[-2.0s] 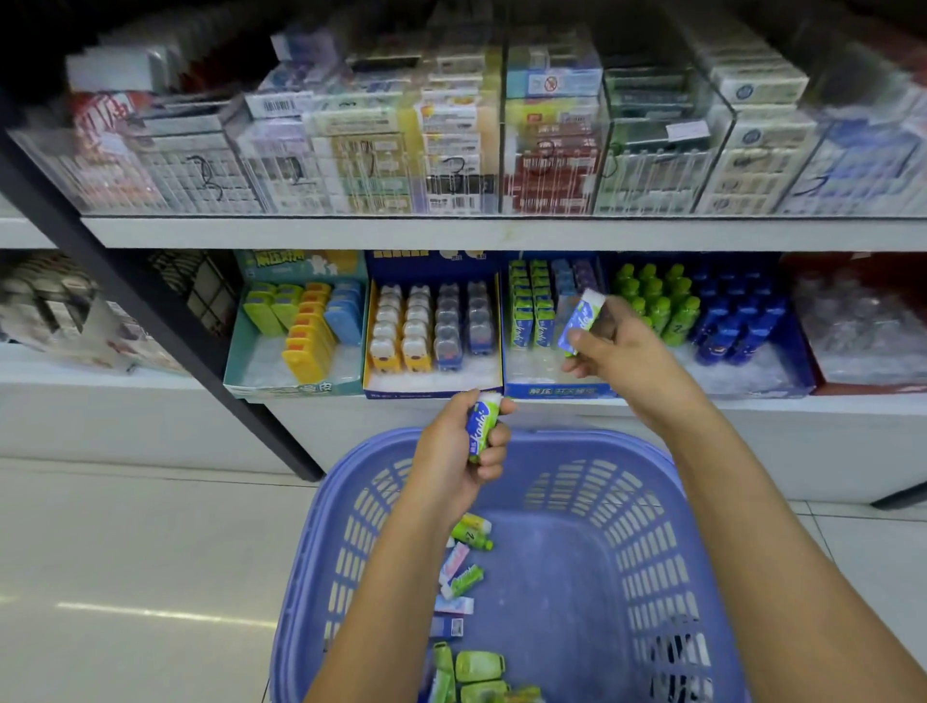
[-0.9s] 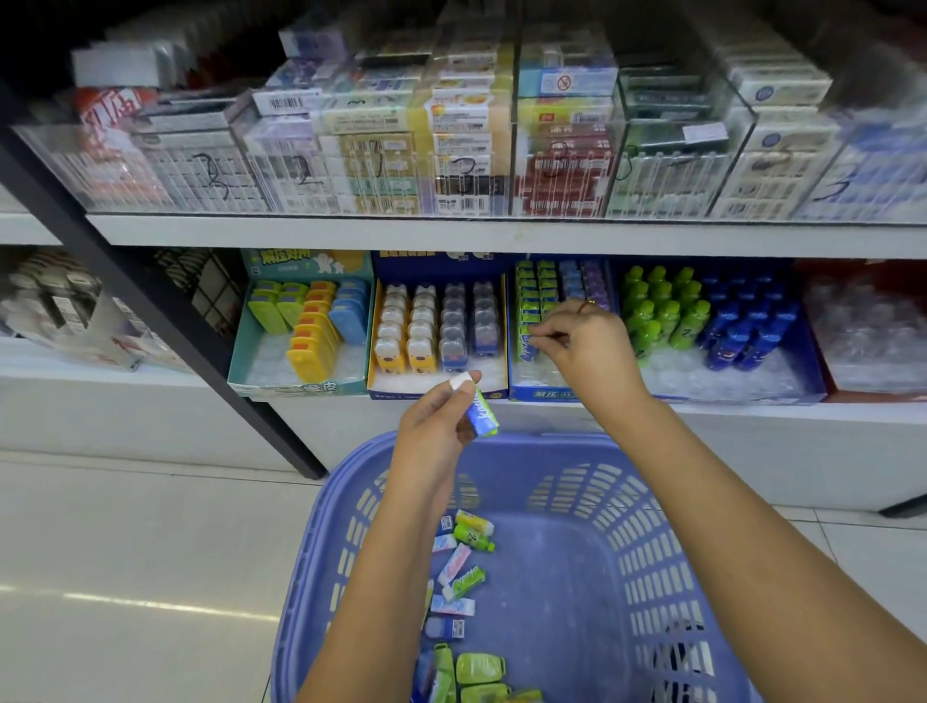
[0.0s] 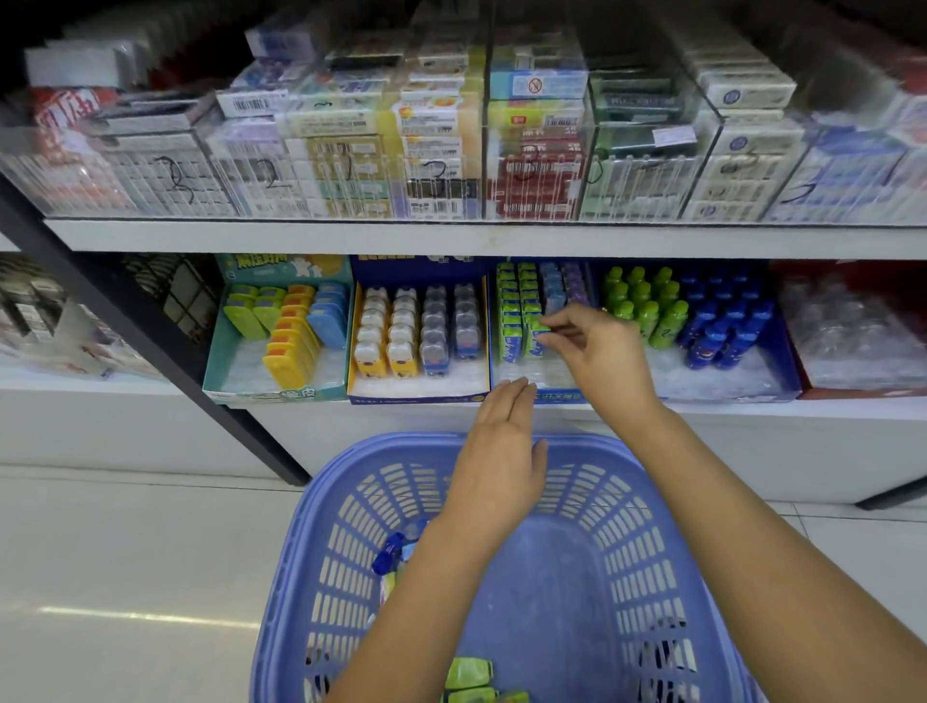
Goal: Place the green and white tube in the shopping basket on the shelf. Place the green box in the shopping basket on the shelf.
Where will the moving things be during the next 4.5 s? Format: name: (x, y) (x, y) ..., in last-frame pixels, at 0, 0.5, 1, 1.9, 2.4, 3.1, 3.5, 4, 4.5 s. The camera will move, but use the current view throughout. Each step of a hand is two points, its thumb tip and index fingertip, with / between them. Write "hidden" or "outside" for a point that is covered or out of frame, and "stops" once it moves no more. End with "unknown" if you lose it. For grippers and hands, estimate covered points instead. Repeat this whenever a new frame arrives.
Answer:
lime green box: (471, 697) (471, 697) (471, 697) (471, 697) outside (434, 469) (347, 332) (224, 327) (224, 336)
lime green box: (468, 673) (468, 673) (468, 673) (450, 574) (405, 539) (351, 482) (275, 454) (180, 461) (200, 439)
left hand: (541, 431)/(532, 373) (527, 423)/(531, 381) (451, 645)/(471, 634) (451, 580)/(442, 580) (418, 532)/(390, 542) (363, 462)/(369, 476) (291, 422)/(309, 440) (212, 446)/(228, 458) (223, 436)/(238, 436)
right hand: (540, 333)/(540, 320) (537, 338)/(537, 320) (505, 667)/(528, 663) (482, 695)/(473, 678) outside (432, 424)/(417, 435) (369, 324)/(364, 297) (248, 325)/(244, 309) (243, 322)/(248, 306)

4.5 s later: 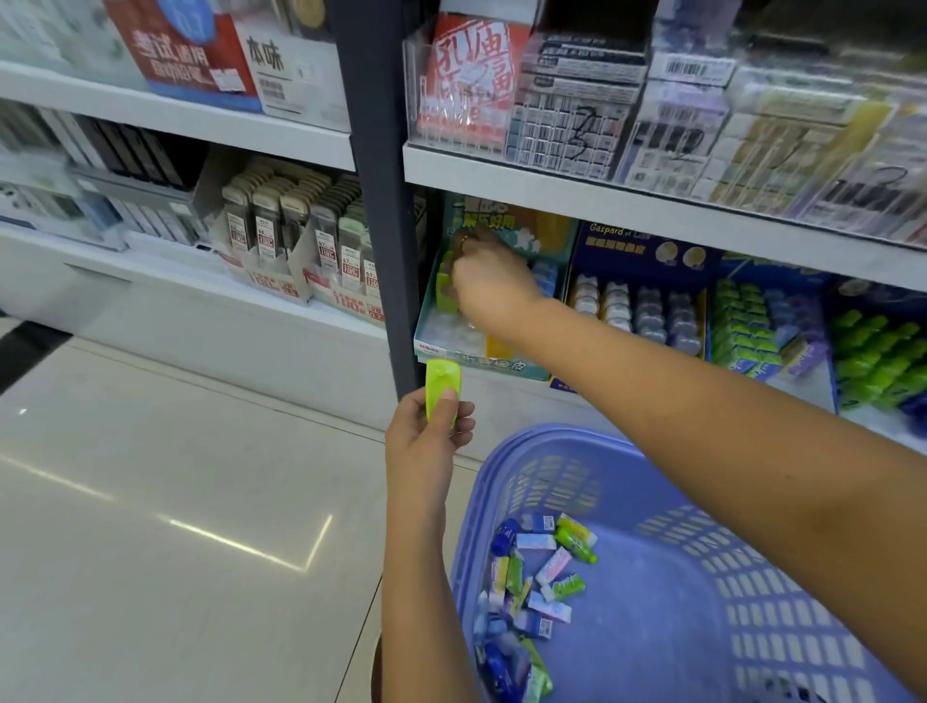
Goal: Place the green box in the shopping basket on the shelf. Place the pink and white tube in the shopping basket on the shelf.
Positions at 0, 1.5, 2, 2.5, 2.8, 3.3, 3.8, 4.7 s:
lime green box: (442, 388) (477, 295) (473, 288) stops
pink and white tube: (553, 565) (553, 565) (553, 565) (553, 565) (549, 570) (591, 601) (682, 503) (813, 350)
pink and white tube: (535, 541) (535, 541) (535, 541) (535, 541) (541, 536) (539, 568) (612, 497) (663, 457)
left hand: (447, 389)/(453, 392) (489, 363)/(468, 331) (473, 366)/(477, 359) (537, 539)/(537, 535) (539, 544)/(538, 524) (532, 556)/(530, 539) (633, 500)/(639, 510) (696, 469)/(705, 454)
right hand: (456, 280)/(458, 264) (478, 282)/(484, 276) (497, 321)/(497, 290) (576, 577)/(557, 568) (562, 565)/(550, 556) (608, 619)/(611, 605) (674, 497)/(657, 529) (829, 338)/(827, 320)

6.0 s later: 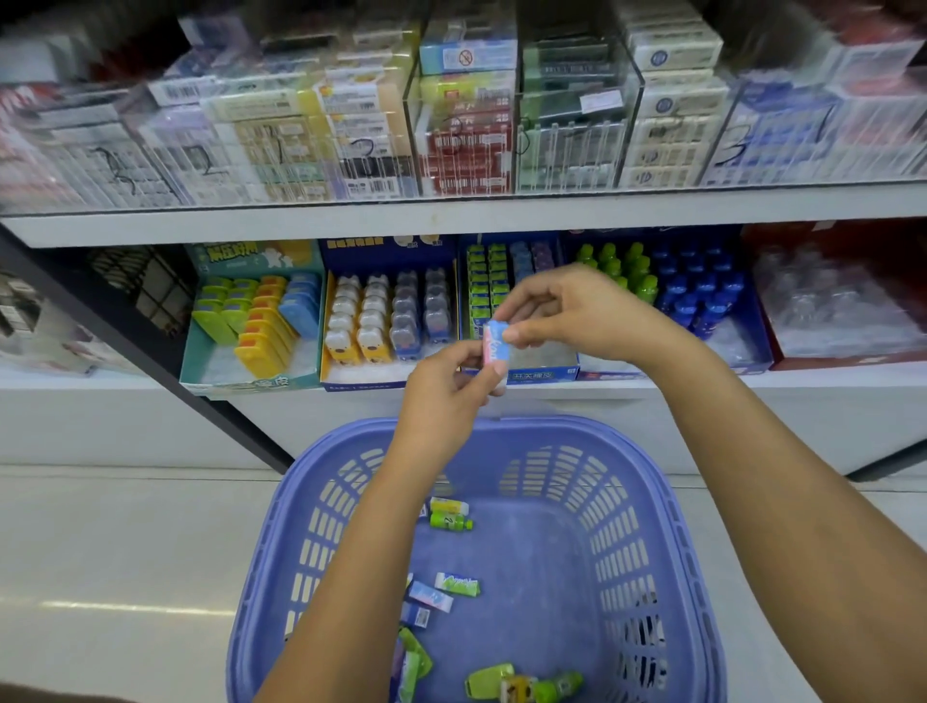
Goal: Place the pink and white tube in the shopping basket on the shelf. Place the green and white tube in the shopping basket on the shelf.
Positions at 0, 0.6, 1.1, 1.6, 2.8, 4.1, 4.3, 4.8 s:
pink and white tube: (495, 342) (527, 300) (526, 310) (525, 301) stops
green and white tube: (458, 584) (458, 584) (458, 584) (458, 584) (496, 406) (481, 347) (479, 338) (479, 338)
green and white tube: hidden hidden hidden hidden (453, 459) (467, 355) (504, 313) (502, 334)
left hand: (501, 359)/(506, 347) (517, 400)/(511, 341) (504, 396)/(507, 350) (397, 576)/(394, 562) (448, 446)/(432, 463) (463, 375)/(464, 357) (491, 388)/(484, 342) (501, 406)/(496, 344)
right hand: (504, 337)/(497, 322) (538, 289)/(537, 282) (536, 300)/(539, 292) (467, 555)/(462, 526) (496, 400)/(493, 391) (465, 351)/(463, 330) (509, 304)/(511, 287) (504, 326)/(502, 312)

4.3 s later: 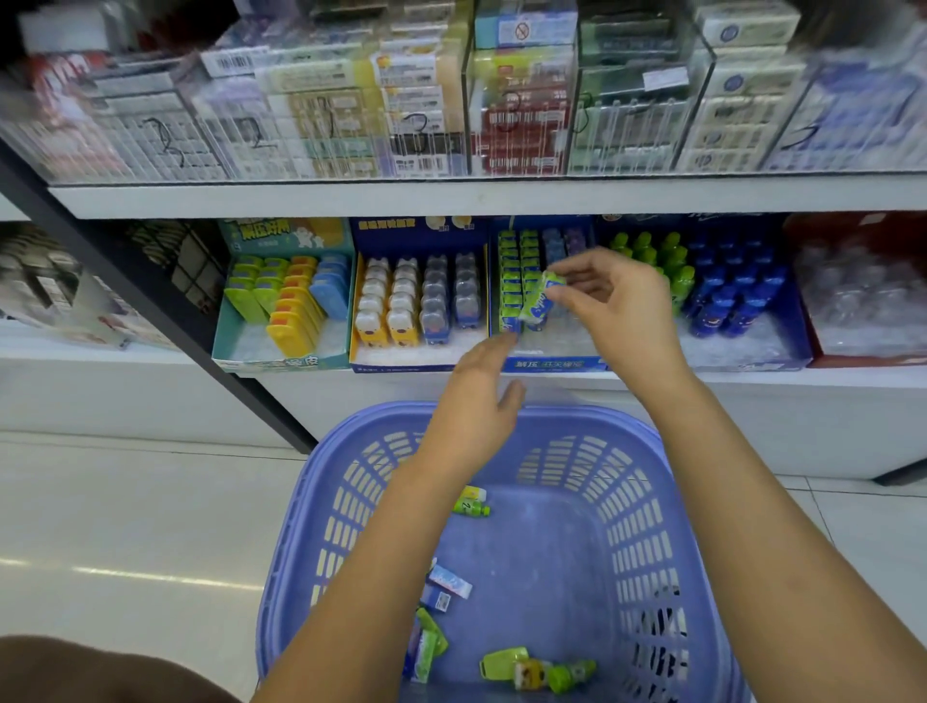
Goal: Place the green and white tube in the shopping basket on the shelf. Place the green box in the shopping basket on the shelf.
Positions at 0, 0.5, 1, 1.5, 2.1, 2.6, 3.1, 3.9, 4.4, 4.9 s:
green and white tube: (539, 299) (532, 321) stops
lime green box: (503, 664) (503, 664) (503, 664) (503, 664) (503, 600) (511, 546) (523, 465) (233, 298) (235, 312) (235, 317)
lime green box: (433, 632) (433, 632) (433, 632) (433, 632) (433, 632) (449, 646) (481, 513) (183, 394) (184, 406) (196, 382)
left hand: (521, 374)/(515, 329) (529, 393)/(526, 331) (442, 510)/(449, 502) (421, 615)/(424, 610) (418, 607)/(417, 583) (441, 643)/(429, 610) (483, 498)/(484, 500) (214, 372)/(229, 376) (210, 393)/(223, 389) (220, 387)/(222, 379)
right hand: (544, 290)/(547, 272) (536, 313)/(534, 299) (498, 493)/(501, 474) (500, 651)/(513, 643) (511, 599)/(523, 594) (518, 552)/(531, 553) (523, 462)/(519, 452) (237, 306)/(240, 276) (238, 306)/(242, 287) (243, 300)/(249, 293)

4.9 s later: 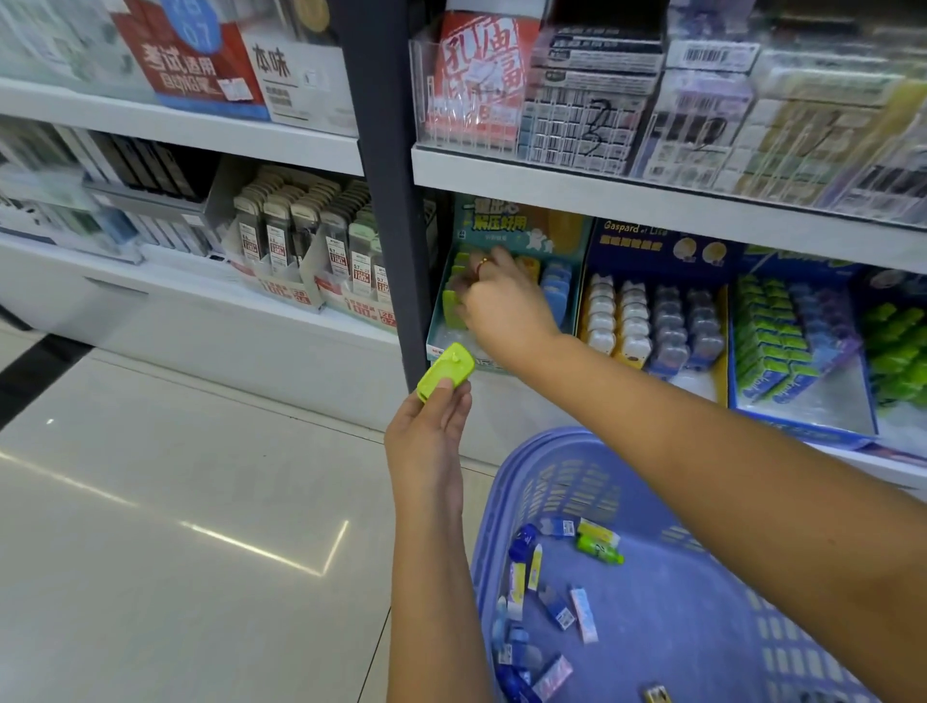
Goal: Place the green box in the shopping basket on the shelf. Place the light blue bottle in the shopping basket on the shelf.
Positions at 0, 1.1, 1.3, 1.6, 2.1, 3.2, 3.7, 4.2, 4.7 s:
lime green box: (445, 373) (485, 311) stops
light blue bottle with clear cap: (558, 528) (558, 528) (558, 528) (558, 528) (558, 528) hidden (619, 564) (807, 509) (912, 396)
light blue bottle with clear cap: (556, 607) (556, 607) (556, 607) (556, 607) (556, 607) hidden hidden (670, 523) (727, 441)
left hand: (448, 380)/(449, 371) (511, 370)/(493, 335) (509, 371)/(492, 338) (496, 365)/(494, 349) (574, 578)/(577, 563) (562, 620)/(547, 593) (553, 613)/(543, 605) (689, 543)/(688, 501) (743, 405)/(765, 416)
right hand: (467, 293)/(466, 285) (502, 296)/(507, 303) (493, 289)/(493, 275) (493, 304)/(488, 280) (624, 547)/(608, 531) (572, 565)/(537, 519) (614, 563)/(601, 540) (786, 486)/(789, 473) (920, 389)/outside

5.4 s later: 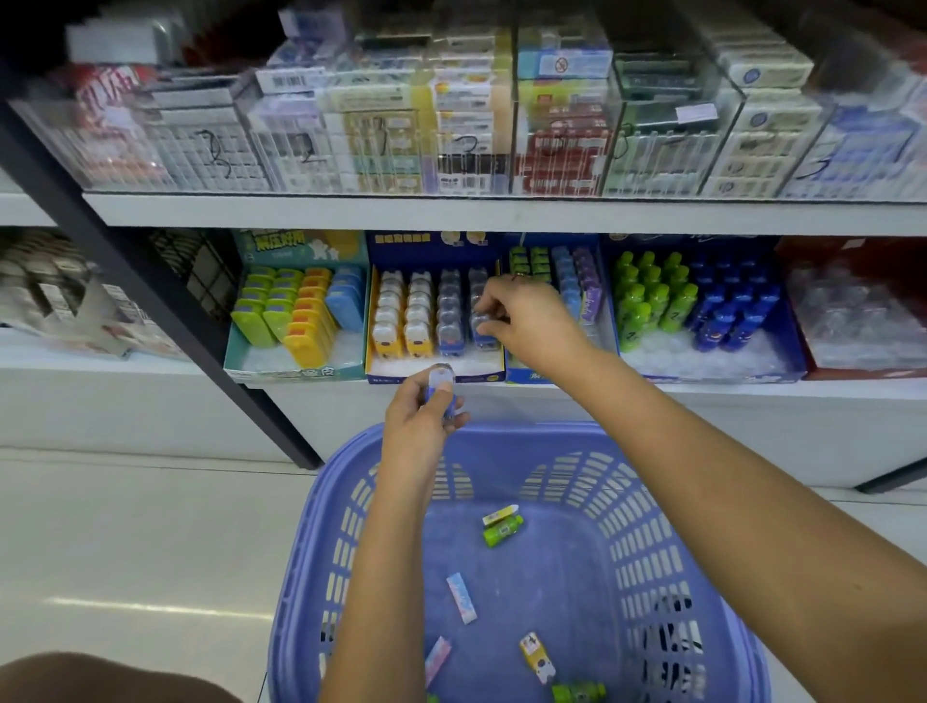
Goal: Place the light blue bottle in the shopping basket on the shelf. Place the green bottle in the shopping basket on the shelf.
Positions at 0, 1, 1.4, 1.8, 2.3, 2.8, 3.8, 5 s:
light blue bottle with clear cap: (442, 391) (469, 338) (479, 349) stops
green bottle: (578, 693) (578, 693) (578, 693) (578, 693) (578, 693) (571, 698) (574, 438) (657, 327)
green bottle: (503, 529) (503, 529) (503, 529) (503, 529) (503, 529) (509, 527) (546, 427) (560, 388)
left hand: (445, 376)/(452, 368) (458, 366)/(449, 340) (462, 398)/(450, 357) (459, 402)/(448, 359) (473, 495)/(482, 489) (496, 541)/(514, 508) (542, 439)/(558, 448) (561, 402)/(572, 399)
right hand: (483, 323)/(484, 309) (471, 337)/(467, 315) (480, 346)/(479, 333) (484, 338)/(487, 331) (543, 574)/(547, 555) (590, 693)/(580, 663) (557, 413)/(586, 434) (650, 334)/(654, 306)

